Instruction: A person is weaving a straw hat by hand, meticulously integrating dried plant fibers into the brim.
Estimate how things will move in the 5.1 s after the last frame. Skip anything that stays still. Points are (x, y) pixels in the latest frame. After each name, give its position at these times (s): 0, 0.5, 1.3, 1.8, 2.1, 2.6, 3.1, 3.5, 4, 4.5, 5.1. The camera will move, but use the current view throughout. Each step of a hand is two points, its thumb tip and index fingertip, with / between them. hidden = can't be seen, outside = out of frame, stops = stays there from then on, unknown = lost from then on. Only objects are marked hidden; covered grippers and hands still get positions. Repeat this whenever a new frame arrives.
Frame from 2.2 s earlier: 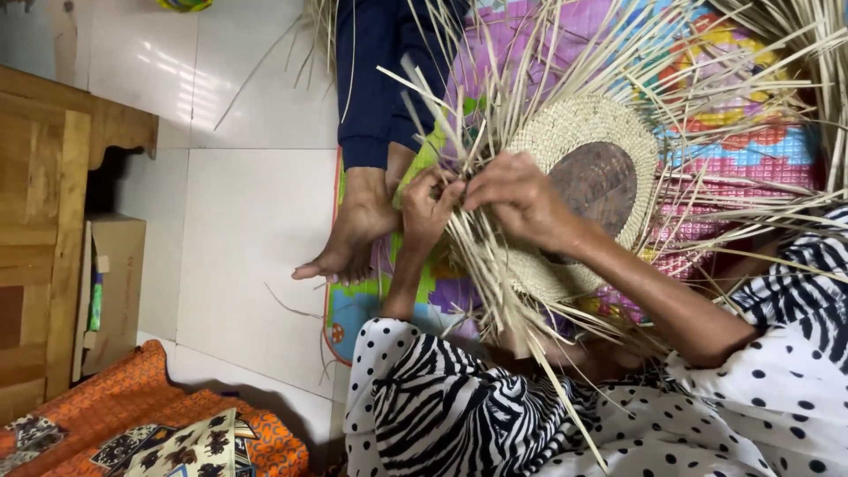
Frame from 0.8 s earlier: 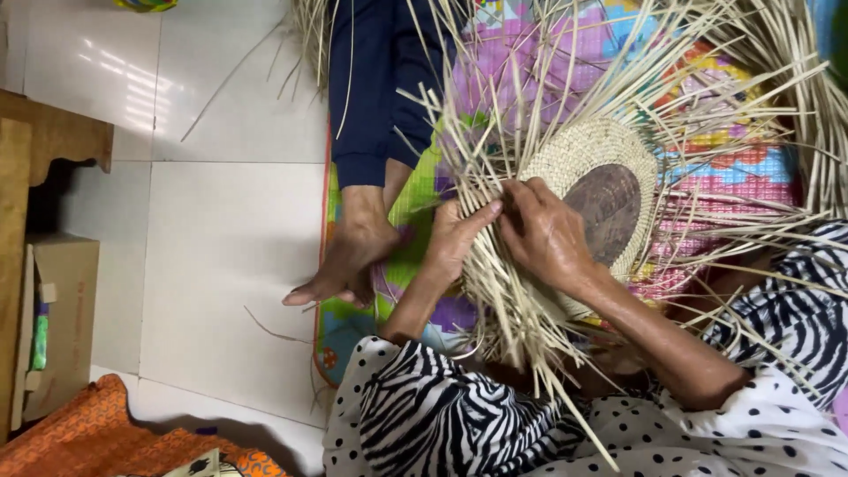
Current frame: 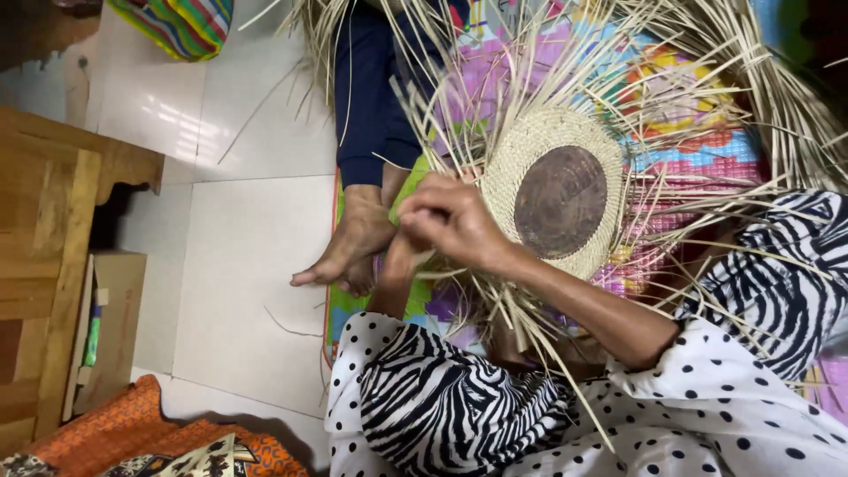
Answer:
partly woven straw hat: (546, 196) (549, 208) (560, 217) (548, 216) (552, 216) (554, 218) (553, 212) (549, 213) (543, 244) (545, 225) (538, 226)
left hand: (482, 192)/(484, 196) (458, 204)/(464, 200) (473, 212)/(457, 216) (477, 193)/(452, 214) (493, 198)/(474, 198) (476, 208)/(441, 219) (460, 206)/(453, 211) (475, 202)/(465, 214) (498, 210)/(458, 233) (488, 191)/(469, 215) (487, 187)/(474, 202)
right hand: (408, 219)/(404, 215) (384, 253)/(381, 251) (487, 197)/(488, 195) (529, 211)/(522, 195) (503, 223)/(498, 178) (495, 219)/(503, 202) (480, 201)/(478, 191) (489, 221)/(493, 218) (490, 202)/(494, 198) (499, 206)/(501, 202) (491, 198)/(497, 192)

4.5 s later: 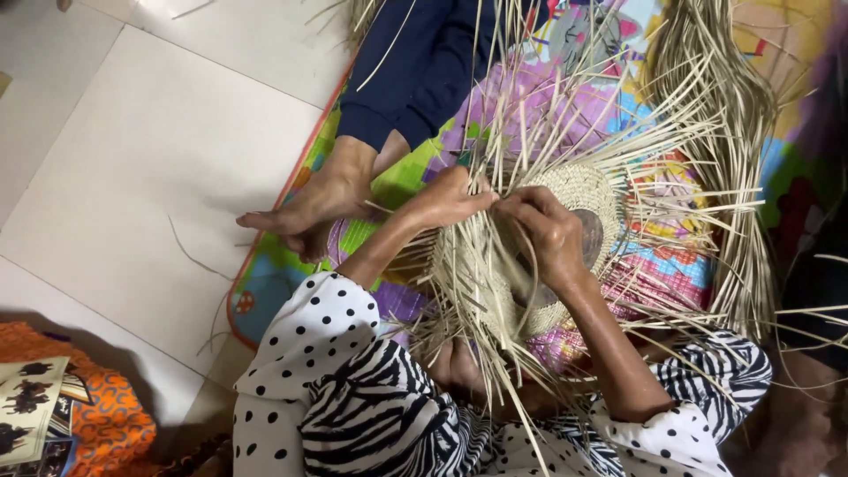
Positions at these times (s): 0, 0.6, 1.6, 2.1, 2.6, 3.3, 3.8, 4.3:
partly woven straw hat: (537, 249) (530, 247) (530, 248) (525, 251) (518, 248) (517, 251) (520, 249) (510, 249)
left hand: (497, 194)/(468, 209) (498, 190)/(476, 198) (497, 202)/(484, 203) (500, 196)/(485, 197) (484, 184)/(476, 194) (473, 205)/(460, 212) (457, 202)/(461, 209) (452, 200)/(461, 200)
right hand: (500, 213)/(503, 210) (496, 202)/(506, 199) (508, 201)/(514, 188) (503, 230)/(496, 229) (482, 274)/(464, 264) (482, 225)/(482, 204) (471, 216)/(467, 199) (446, 204)/(451, 190)

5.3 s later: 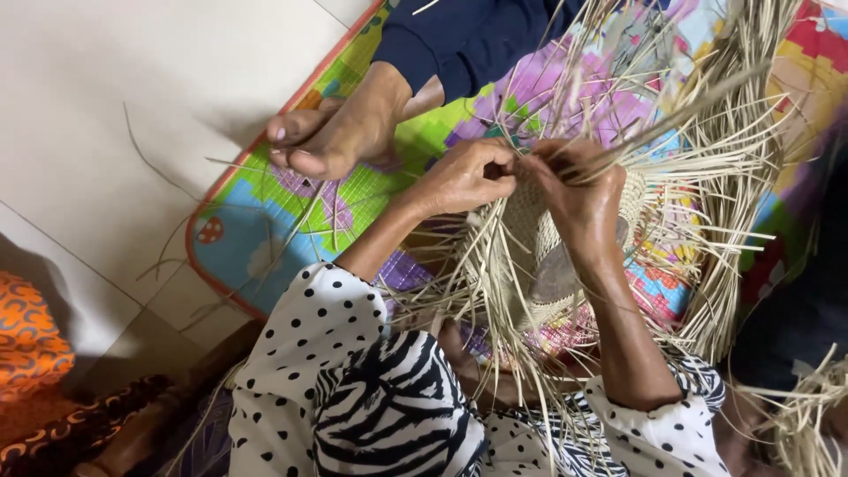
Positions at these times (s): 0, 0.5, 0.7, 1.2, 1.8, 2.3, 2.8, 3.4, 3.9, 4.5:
partly woven straw hat: (554, 242) (556, 247) (556, 245) (562, 245) (564, 247) (561, 248) (569, 248) (575, 246) (578, 247) (584, 245)
left hand: (518, 188)/(509, 180) (510, 182)/(508, 188) (511, 185)/(508, 188) (518, 182)/(521, 175) (525, 184)/(514, 184) (530, 177)/(520, 185) (526, 187)/(512, 190) (537, 177)/(517, 189) (544, 181)/(498, 188) (523, 166)/(512, 149)
right hand: (519, 164)/(527, 151) (516, 209)/(514, 207) (534, 167)/(523, 166) (524, 191)/(529, 179) (541, 142)/(547, 143) (530, 215)/(534, 198) (555, 168)/(566, 160) (542, 204)/(540, 192) (512, 205)/(524, 207) (527, 215)/(531, 199)

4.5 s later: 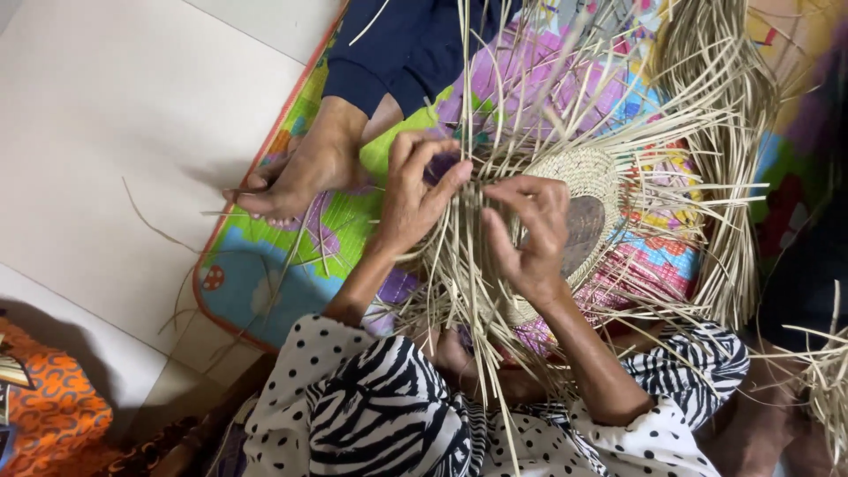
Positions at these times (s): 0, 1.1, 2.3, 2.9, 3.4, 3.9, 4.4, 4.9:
partly woven straw hat: (537, 232) (545, 234) (559, 243) stops
single long straw strand: hidden hidden (781, 320) (544, 288) (591, 224) (326, 252) (438, 223) (654, 167)
left hand: (472, 166)/(462, 152) (482, 178)/(474, 199) (465, 170)/(465, 148) (556, 286)/(561, 268) (577, 247)/(562, 255) (166, 276)/(145, 278) (543, 178)/(531, 247) (624, 166)/(618, 156)
right hand: (485, 212)/(485, 196) (466, 323)/(457, 305) (729, 284)/(729, 282) (543, 356)/(517, 312) (595, 233)/(588, 214) (634, 216)/(627, 214) outside (656, 180)/(664, 170)

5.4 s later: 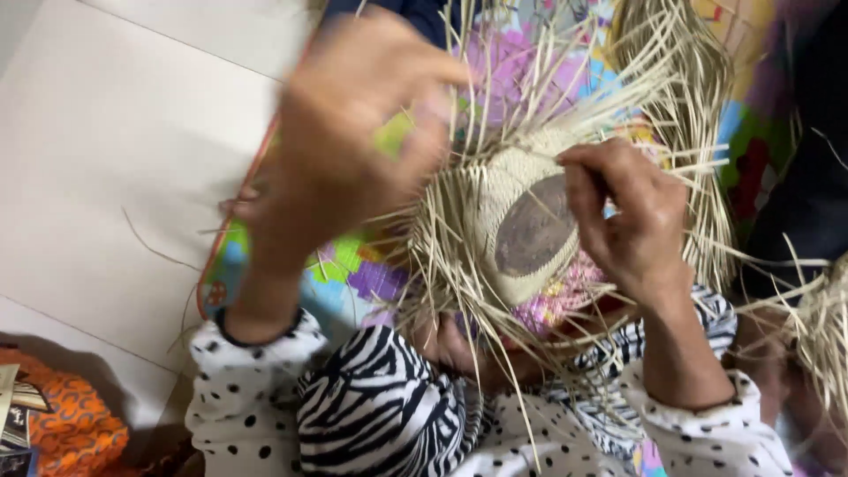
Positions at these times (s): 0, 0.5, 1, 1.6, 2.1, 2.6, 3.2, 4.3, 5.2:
single long straw strand: (543, 152) (546, 215) (534, 205) (472, 166) (458, 167) (435, 170) (493, 164) (490, 162) hidden
left hand: (418, 102)/(449, 90) (492, 239)/(485, 242) (432, 210)/(432, 218) (424, 169)/(426, 172) (396, 172)/(401, 176) (353, 172)/(353, 164) (477, 165)/(457, 164) (486, 162)/(455, 150) (479, 167)/(453, 154)
right hand: (572, 178)/(569, 170) (614, 188)/(609, 190) (615, 164)/(614, 150) (525, 173)/(524, 167) (509, 169)/(513, 163) (499, 165)/(500, 157) (498, 168)/(500, 156) (521, 167)/(511, 157) (547, 144)/(560, 142)

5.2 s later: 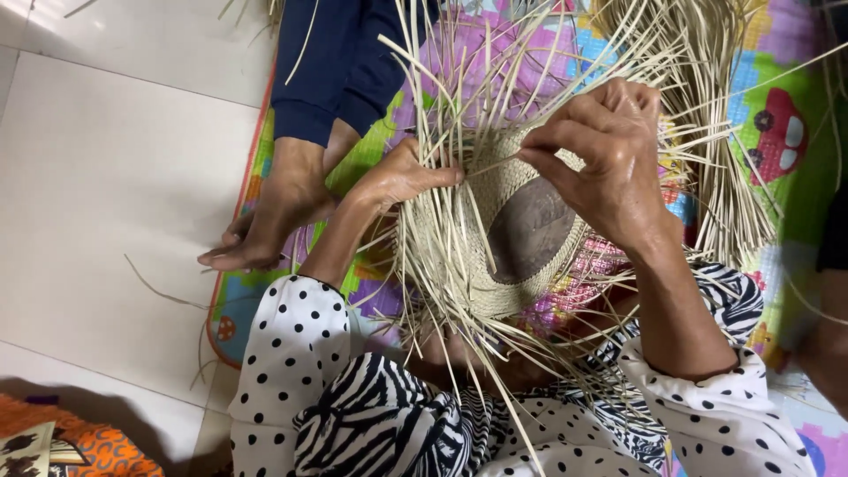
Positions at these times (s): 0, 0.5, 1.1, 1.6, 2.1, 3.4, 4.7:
left hand: (459, 178)/(433, 166) (460, 174)/(427, 152) (469, 173)/(437, 153) (456, 177)/(434, 155) (465, 175)/(435, 148) (479, 166)/(434, 177) (466, 174)/(433, 180)
right hand: (516, 152)/(529, 149) (545, 131)/(559, 128) (470, 186)/(465, 166) (466, 183)/(464, 177) (473, 186)/(462, 178) (486, 178)/(495, 167) (581, 330)/(577, 333)

